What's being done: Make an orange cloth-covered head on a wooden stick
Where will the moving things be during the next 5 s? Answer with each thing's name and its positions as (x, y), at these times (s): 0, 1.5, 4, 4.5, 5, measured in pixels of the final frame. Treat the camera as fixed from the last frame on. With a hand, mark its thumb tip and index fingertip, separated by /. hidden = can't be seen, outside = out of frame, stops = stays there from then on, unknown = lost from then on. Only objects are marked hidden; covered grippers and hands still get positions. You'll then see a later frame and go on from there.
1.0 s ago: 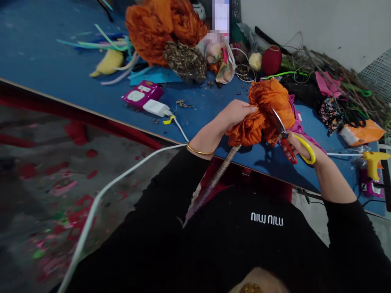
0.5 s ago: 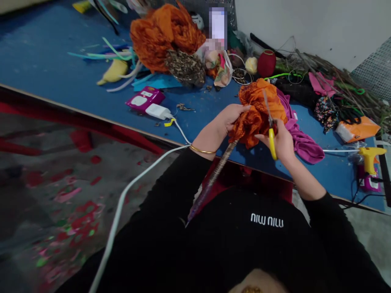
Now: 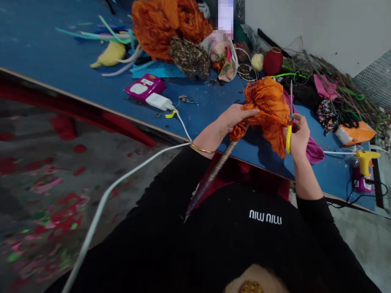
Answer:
scissors with red and yellow handles: (290, 122) (273, 145) (313, 99) (277, 145) (273, 147)
left hand: (260, 113)/(256, 113) (260, 124)/(257, 122) (260, 115)/(258, 115) stops
right hand: (284, 127)/(290, 118) (273, 133)/(262, 146) (311, 98)/(302, 98) (275, 135)/(266, 146) (272, 139)/(264, 150)

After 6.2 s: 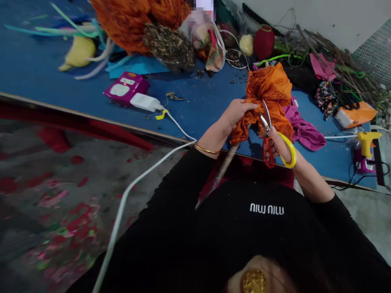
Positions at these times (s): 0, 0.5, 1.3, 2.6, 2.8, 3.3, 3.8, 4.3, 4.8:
scissors with red and yellow handles: (271, 137) (266, 135) hidden (288, 127) (293, 121) (306, 138) (290, 121) (287, 117) (284, 114)
left hand: (259, 107)/(258, 108) (257, 111)/(257, 112) (258, 112)/(257, 113) (255, 113)/(253, 112) (253, 114)/(252, 110) (257, 108)/(253, 106) stops

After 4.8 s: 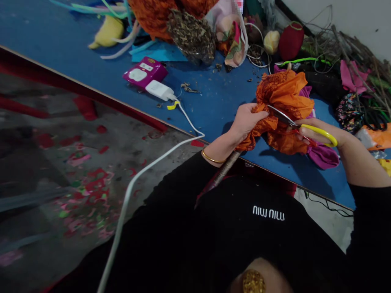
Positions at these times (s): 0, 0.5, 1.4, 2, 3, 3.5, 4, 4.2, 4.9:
wooden stick with orange cloth head: (274, 114) (274, 115) (275, 117) (274, 116) (274, 116) (274, 119) (288, 125) (290, 120) (288, 115)
scissors with red and yellow handles: (298, 127) (293, 121) (293, 122) (289, 120) (283, 124) (340, 166) (332, 156) (336, 164) (336, 164)
left hand: (268, 114)/(265, 115) (266, 119)/(260, 124) (267, 119)/(258, 124) (269, 118)/(254, 124) (268, 121)/(258, 125) (259, 106)/(257, 107) (308, 119)/(307, 112) (319, 122)/(316, 116) (306, 114)/(302, 114)
right hand: (297, 129)/(288, 134) (290, 129)/(290, 131) (292, 132)/(291, 131) (286, 130)/(293, 130) (273, 132)/(284, 131) (328, 160)/(322, 144) (325, 153)/(331, 150) (330, 148)/(336, 144) (360, 145)/(360, 135)

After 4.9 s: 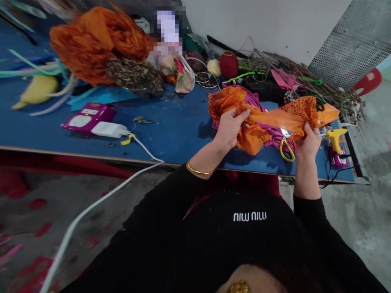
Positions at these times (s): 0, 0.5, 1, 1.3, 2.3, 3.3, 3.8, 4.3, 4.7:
wooden stick with orange cloth head: (237, 116) (233, 112) (230, 114) (231, 118) (223, 118) (219, 113) (217, 106) (224, 114) (230, 120)
orange cloth scrap: (301, 114) (265, 134) (298, 111) (290, 108) stops
left hand: (251, 110)/(249, 111) (265, 115)/(262, 117) (262, 130)/(261, 120) (223, 122)/(227, 118) (223, 124)/(215, 121) (215, 119)/(219, 125) (214, 113)/(216, 119) (219, 121)/(224, 129) (228, 127)/(230, 132)
right hand: (304, 122)/(304, 115) (256, 147)/(255, 136) (298, 119)/(295, 112) (298, 117)/(300, 116) (211, 165)/(208, 165) (247, 100)/(246, 99) (266, 95)/(266, 97) (248, 118)/(249, 121) (265, 104)/(265, 115)

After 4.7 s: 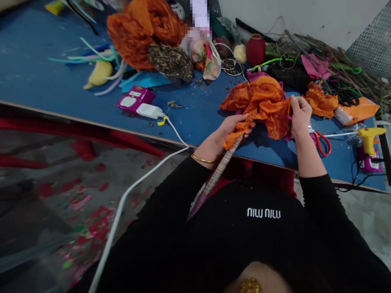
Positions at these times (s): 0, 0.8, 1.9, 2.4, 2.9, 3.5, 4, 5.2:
wooden stick with orange cloth head: (254, 110) (259, 116) (263, 121) (262, 121) (258, 121) (258, 121) (258, 120) (261, 116)
scissors with red and yellow handles: (316, 138) (316, 138) (310, 135) (302, 145) (290, 161) (270, 148) (269, 143) (310, 141)
left hand: (250, 116)/(252, 122) (254, 120)/(250, 120) (265, 126)/(257, 124) (258, 127)/(255, 129) (250, 121)/(247, 125) (256, 127)/(254, 131) (255, 131)/(253, 134) (290, 128)/(288, 128)
right hand: (292, 94)/(290, 107) (291, 98)/(290, 110) (311, 146)/(317, 135) unknown

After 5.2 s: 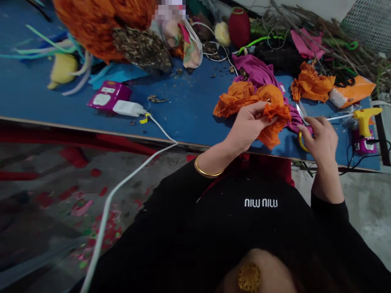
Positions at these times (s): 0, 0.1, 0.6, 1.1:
wooden stick with orange cloth head: (249, 103) (253, 101) (257, 112) (253, 113)
orange cloth scrap: (274, 124) (281, 129) (322, 70) (316, 77)
left hand: (282, 114)/(280, 114) (290, 117)/(286, 119) (247, 107)/(246, 104) (254, 128)/(247, 126)
right hand: (294, 129)/(298, 121) (280, 133)/(284, 117) (331, 79)/(339, 69) (265, 117)/(274, 108)

